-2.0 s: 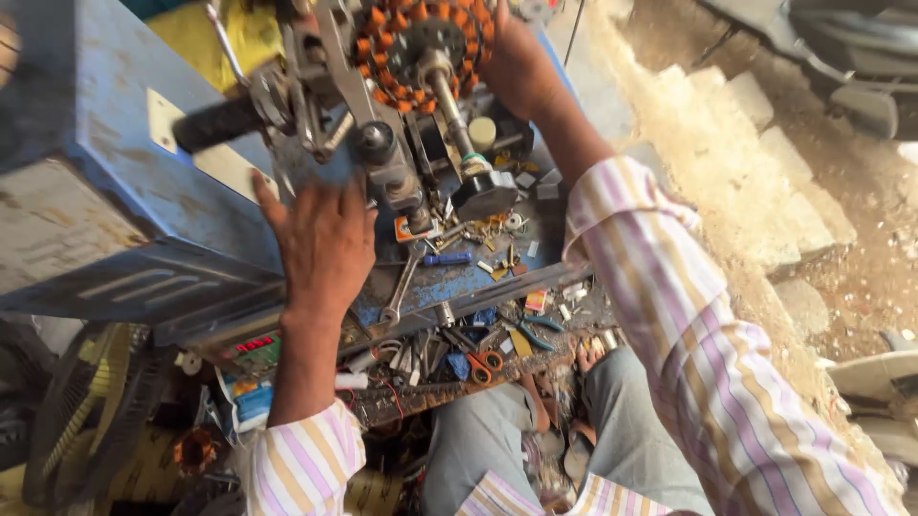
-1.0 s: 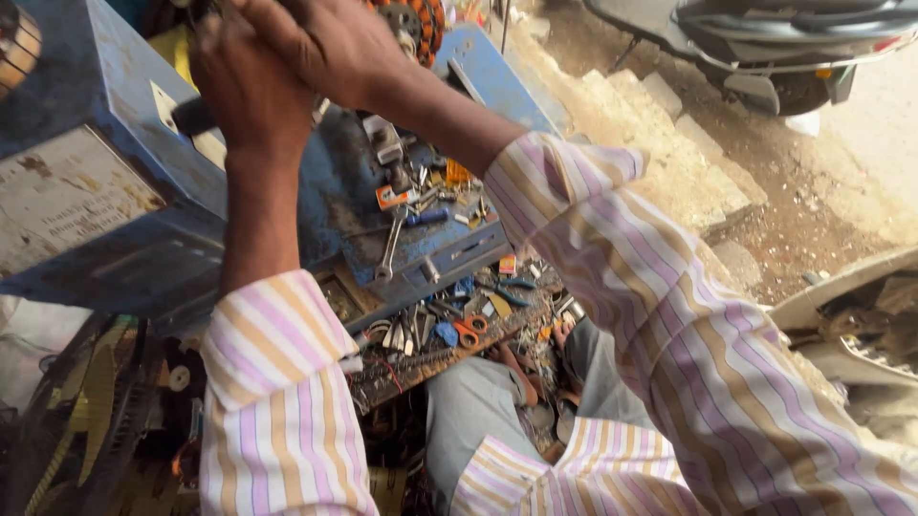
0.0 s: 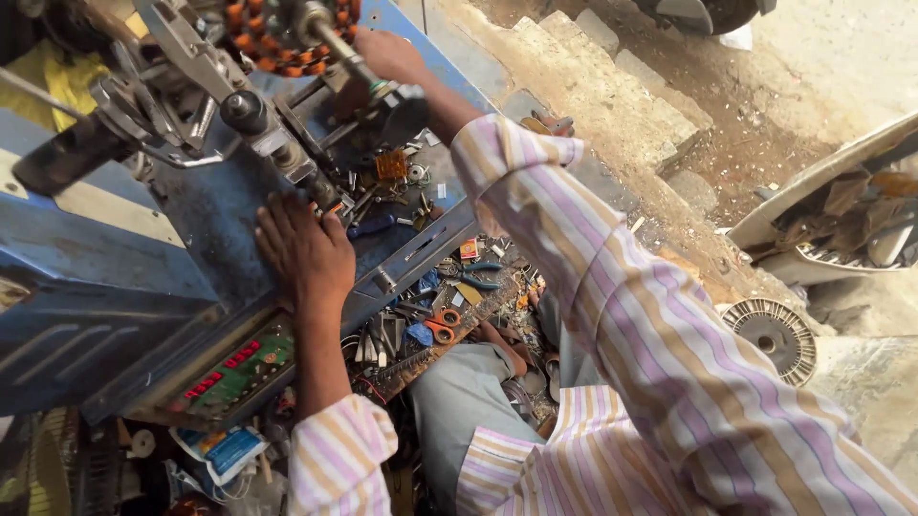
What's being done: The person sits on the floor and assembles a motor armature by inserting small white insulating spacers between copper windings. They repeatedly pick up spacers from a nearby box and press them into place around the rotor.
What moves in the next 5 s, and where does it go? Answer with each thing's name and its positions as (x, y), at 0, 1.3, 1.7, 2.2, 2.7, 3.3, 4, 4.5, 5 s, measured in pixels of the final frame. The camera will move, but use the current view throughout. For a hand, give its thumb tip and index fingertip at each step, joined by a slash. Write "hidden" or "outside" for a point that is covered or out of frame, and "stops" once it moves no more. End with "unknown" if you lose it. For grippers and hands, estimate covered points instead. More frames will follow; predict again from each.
copper-wound motor armature with steel shaft: (291, 26) hidden (538, 342) (494, 457) (521, 504) (505, 503) (501, 483) (510, 480) (512, 486)
left hand: (324, 223)/(284, 198) (297, 207)/(260, 192) (497, 384)/(473, 343) (458, 449)/(448, 424) (496, 467)/(518, 460) (470, 492)/(462, 469) (490, 501)/(483, 486) (488, 497)/(485, 480) (476, 493)/(476, 477)

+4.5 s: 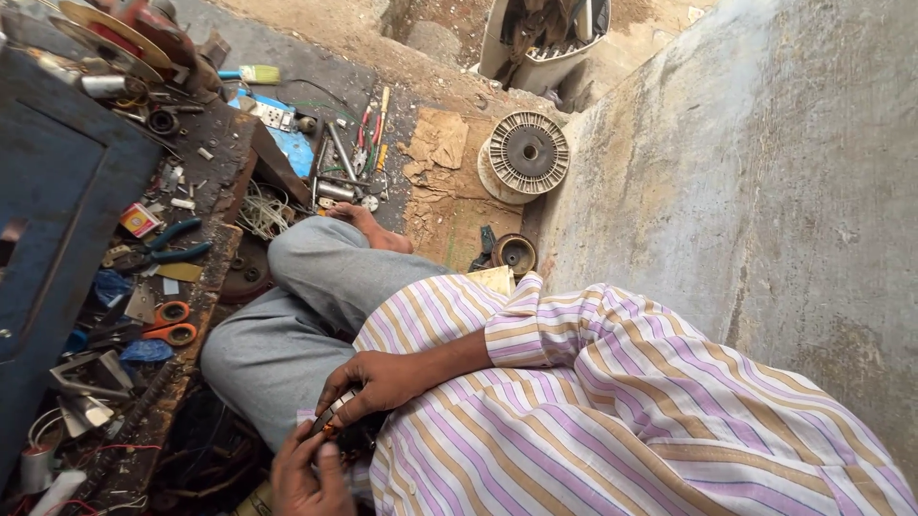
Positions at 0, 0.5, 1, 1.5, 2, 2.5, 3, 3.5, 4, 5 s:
copper-wound motor armature with steel shaft: (341, 416) (351, 413) (332, 403) (316, 413) (308, 412) (304, 420) (304, 419) (305, 421) (313, 411) (344, 416)
left hand: (328, 443)/(318, 430) (323, 438)/(318, 422) (322, 430)/(306, 417) (320, 423)/(303, 412) (301, 436)/(290, 428) (314, 435)/(308, 430) (314, 434)/(309, 427) (315, 435)/(310, 429) (320, 427)/(320, 419) (77, 404)/(43, 398)
right hand: (339, 423)/(321, 414) (347, 421)/(327, 412) (329, 415)/(312, 411) (330, 410)/(312, 403) (326, 408)/(311, 401) (322, 417)/(306, 409) (323, 412)/(307, 405) (326, 416)/(309, 410) (333, 409)/(315, 403) (345, 400)/(335, 390)

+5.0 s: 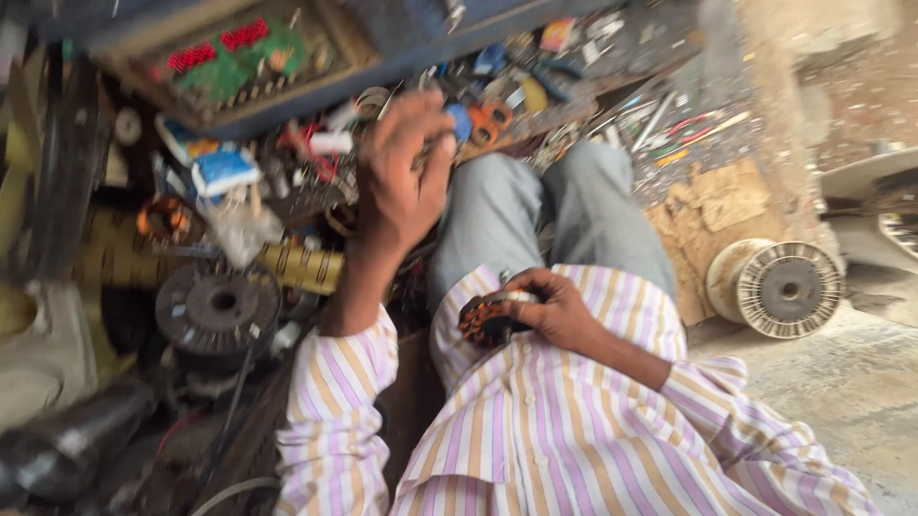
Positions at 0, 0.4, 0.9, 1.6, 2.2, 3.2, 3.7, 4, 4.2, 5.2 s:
copper-wound motor armature with steel shaft: (495, 317) (498, 318) (494, 323) (488, 285) (477, 282) (453, 278) (460, 289) (471, 291) stops
left hand: (448, 140)/(446, 117) outside (521, 193)/(522, 151) (387, 324)/(370, 305) (377, 355)/(353, 337) unknown
right hand: (509, 309)/(508, 295) (508, 307)/(506, 292) (505, 310)/(502, 296) (504, 259)/(496, 254) (485, 247)/(481, 240) (467, 251)/(465, 246) (467, 262)/(464, 253) (478, 264)/(477, 256) (486, 270)/(485, 261) (475, 277)/(473, 266)

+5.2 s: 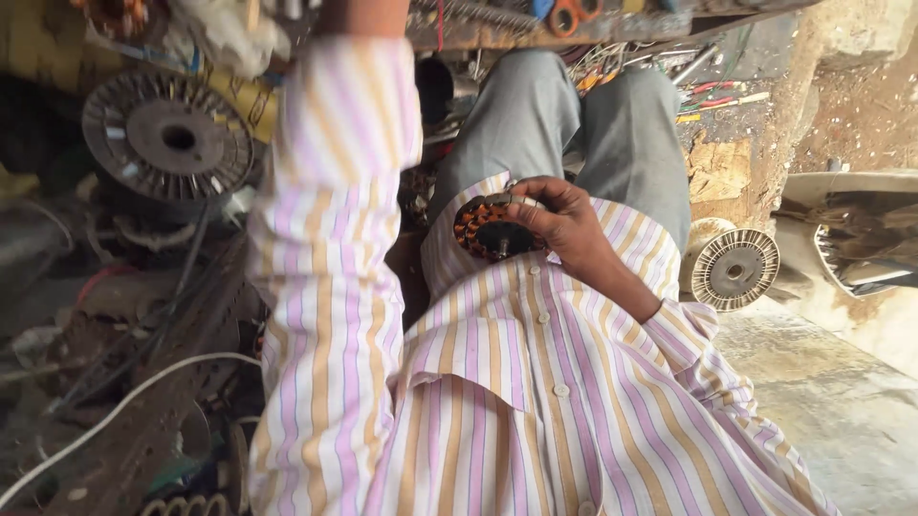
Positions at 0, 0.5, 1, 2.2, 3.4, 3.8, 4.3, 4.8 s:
copper-wound motor armature with steel shaft: (501, 226) (514, 227) (517, 219) (555, 229) (540, 212) stops
small white insulating spacer: hidden hidden hidden (595, 190) (529, 192) (531, 212) (533, 224) (543, 221)
right hand: (513, 207)/(511, 195) (525, 210)/(522, 195) (525, 213)/(522, 197) (600, 197)/(602, 187) (543, 235)/(541, 201) (548, 230)/(543, 196) (548, 235)/(545, 203) (552, 235)/(549, 204)

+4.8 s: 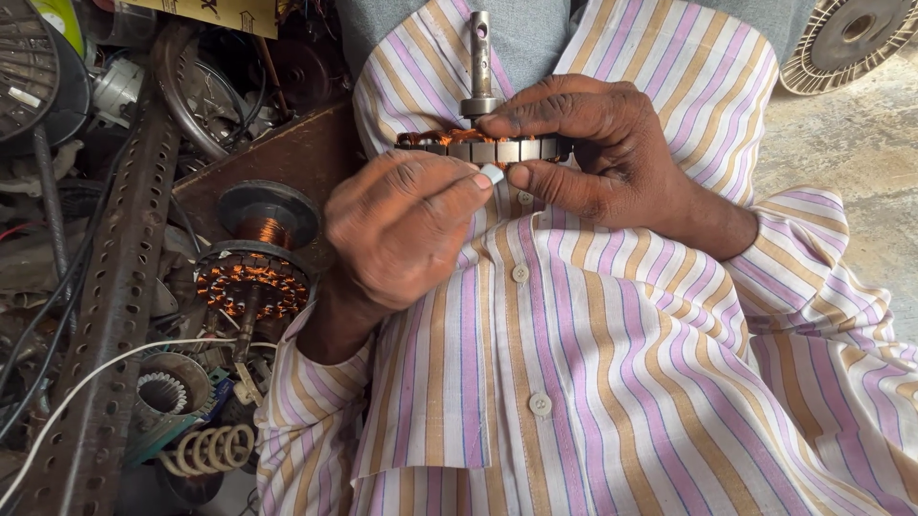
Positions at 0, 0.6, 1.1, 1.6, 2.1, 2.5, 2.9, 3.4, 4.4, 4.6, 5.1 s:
copper-wound motor armature with steel shaft: (483, 148) (479, 140) (494, 136) (490, 140) (500, 118) (508, 113) (497, 130) (508, 195) (526, 118) (525, 111) (541, 109)
small white insulating spacer: (492, 173) (487, 154) (504, 151) (501, 151) (496, 134) (491, 121) (348, 129) hidden hidden hidden (488, 140)
left hand: (477, 188)/(486, 178) (497, 177)/(487, 159) (499, 162)/(477, 103) (498, 163)/(482, 112) (494, 145)/(491, 116) (488, 145)/(484, 122) (363, 131)/(360, 106) (517, 84)/(577, 79) (494, 168)/(500, 160) (492, 165)/(501, 153) (499, 122)/(497, 113)
right hand: (518, 177)/(499, 133) (505, 172)/(494, 122) (516, 173)/(510, 116) (518, 164)/(509, 117) (506, 150)/(493, 87) (507, 145)/(494, 83) (548, 116)/(542, 38) (528, 237)/(533, 170) (530, 154)/(527, 97) (528, 148)/(526, 90) (547, 161)/(574, 88)

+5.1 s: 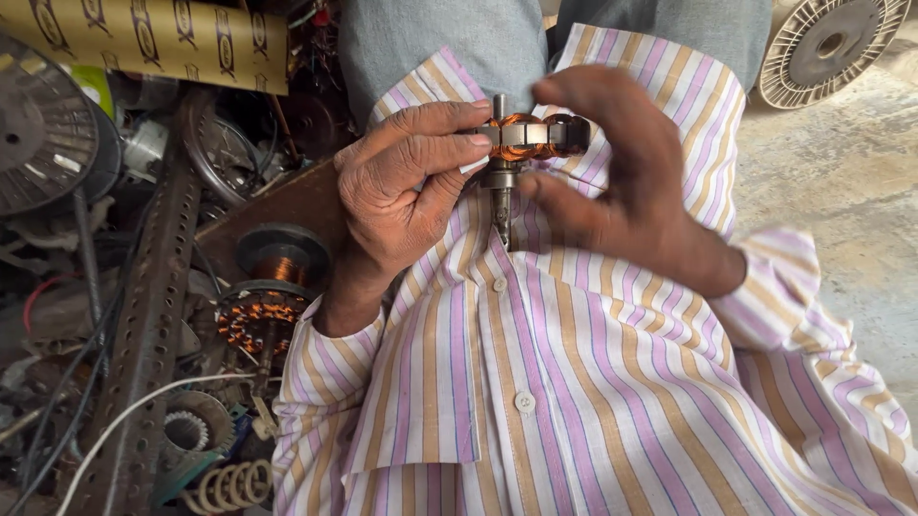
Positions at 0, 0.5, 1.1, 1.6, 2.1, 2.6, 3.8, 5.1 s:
copper-wound motor armature with steel shaft: (516, 138) (515, 139) (506, 148) (499, 151) (491, 191) (557, 178) (528, 147) (522, 140)
small white insulating spacer: (472, 166) (478, 171) (473, 171) (482, 166) (456, 199) hidden (528, 159) hidden
left hand: (482, 150)/(478, 144) (486, 157)/(485, 153) (469, 158)/(471, 148) (467, 179)/(465, 169) (437, 200)/(456, 196) (492, 206)/(514, 189) (538, 173)/(532, 165) (493, 160)/(498, 139)
right hand: (527, 183)/(544, 118) (524, 222)/(535, 151) (532, 186)/(510, 164) (515, 229)/(516, 171) (509, 241)/(497, 194) (551, 204)/(552, 146) (539, 174)/(541, 138) (518, 177)/(518, 125)

